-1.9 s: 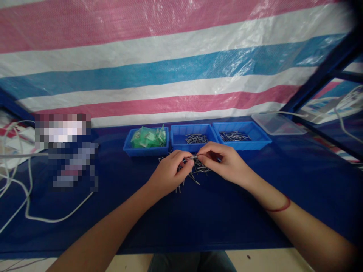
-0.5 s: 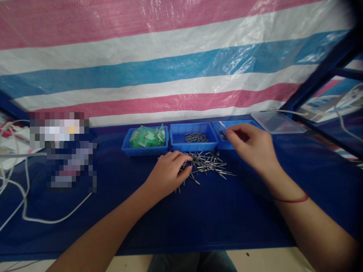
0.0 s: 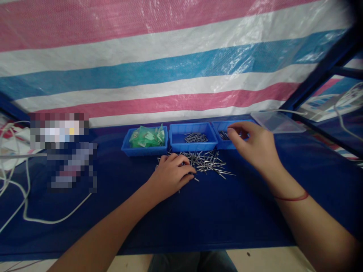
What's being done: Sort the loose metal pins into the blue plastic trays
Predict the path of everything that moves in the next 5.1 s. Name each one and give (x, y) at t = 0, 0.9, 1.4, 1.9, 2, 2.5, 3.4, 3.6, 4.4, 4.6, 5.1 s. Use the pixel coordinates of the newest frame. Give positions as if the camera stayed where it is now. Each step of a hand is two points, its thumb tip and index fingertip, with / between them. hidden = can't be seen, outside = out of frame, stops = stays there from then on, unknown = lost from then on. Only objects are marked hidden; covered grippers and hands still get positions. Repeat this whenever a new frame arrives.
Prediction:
thin metal pin: hidden hidden (191, 157) (194, 154) (195, 154) (215, 137) hidden hidden hidden hidden hidden
left hand: (194, 177)/(194, 174) (190, 166)/(189, 168) (191, 160)/(190, 160) (188, 159)/(189, 158) (190, 160)/(191, 160) (192, 163)/(193, 158) (193, 168)/(191, 168) (188, 160)/(188, 161) (190, 159)/(188, 159) (189, 159)/(188, 158) (193, 163)/(193, 162)
right hand: (230, 132)/(228, 131) (197, 170)/(193, 171) (193, 165)/(190, 164) (199, 156)/(197, 156) (200, 156)/(200, 159) (220, 138)/(220, 142) (210, 151)/(210, 154) (200, 163)/(199, 167) (194, 164)/(193, 165) (195, 162)/(194, 162) (199, 158)/(201, 160)

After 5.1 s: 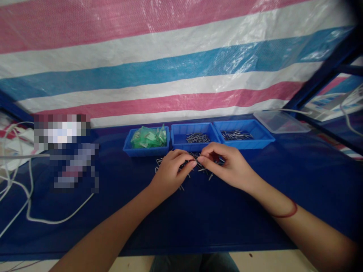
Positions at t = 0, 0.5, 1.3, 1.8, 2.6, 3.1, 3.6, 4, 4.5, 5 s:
thin metal pin: (196, 157) (252, 121) hidden hidden hidden hidden hidden hidden hidden hidden
left hand: (195, 163)/(195, 162) (190, 171)/(193, 169) (195, 171)/(191, 170) (191, 160)/(193, 153) (194, 162)/(192, 156) (180, 164)/(187, 164) (171, 188)/(162, 162) (181, 187)/(179, 169) (185, 172)/(189, 169) (194, 166)/(196, 166)
right hand: (201, 159)/(204, 161) (254, 123)/(254, 123) (211, 148)/(208, 150) (198, 156)/(198, 159) (204, 154)/(202, 156) (231, 131)/(230, 129) (208, 164)/(212, 154) (208, 170)/(204, 161) (207, 164)/(204, 165) (200, 164)/(197, 163)

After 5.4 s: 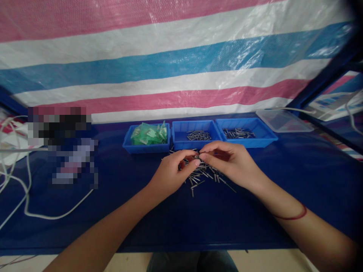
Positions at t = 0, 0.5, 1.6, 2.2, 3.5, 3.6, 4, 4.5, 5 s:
thin metal pin: hidden hidden hidden (196, 154) (233, 128) (245, 119) hidden hidden hidden
left hand: (198, 163)/(198, 159) (197, 161)/(194, 157) (197, 174)/(196, 175) (195, 159)/(194, 156) (199, 174)/(198, 169) (200, 189)/(199, 176) (193, 185)/(190, 183) (185, 177)/(185, 177) (189, 160)/(195, 156)
right hand: (201, 158)/(201, 157) (202, 159)/(199, 160) (212, 150)/(210, 152) (195, 167)/(194, 170) (237, 128)/(235, 129) (246, 124)/(245, 122) (226, 134)/(225, 130) (211, 148)/(208, 148) (197, 160)/(195, 162)

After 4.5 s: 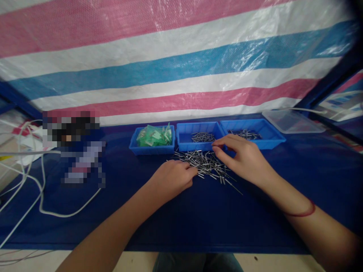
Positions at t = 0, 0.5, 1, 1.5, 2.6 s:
thin metal pin: hidden (201, 157) (201, 155) (202, 155) (246, 120)
left hand: (190, 178)/(190, 178) (194, 161)/(201, 157) (199, 162)/(203, 160) (203, 163)/(203, 162) (224, 205)/(227, 184)
right hand: (216, 149)/(213, 149) (202, 162)/(201, 163) (204, 157)/(203, 157) (204, 158)/(206, 159) (250, 128)/(249, 127)

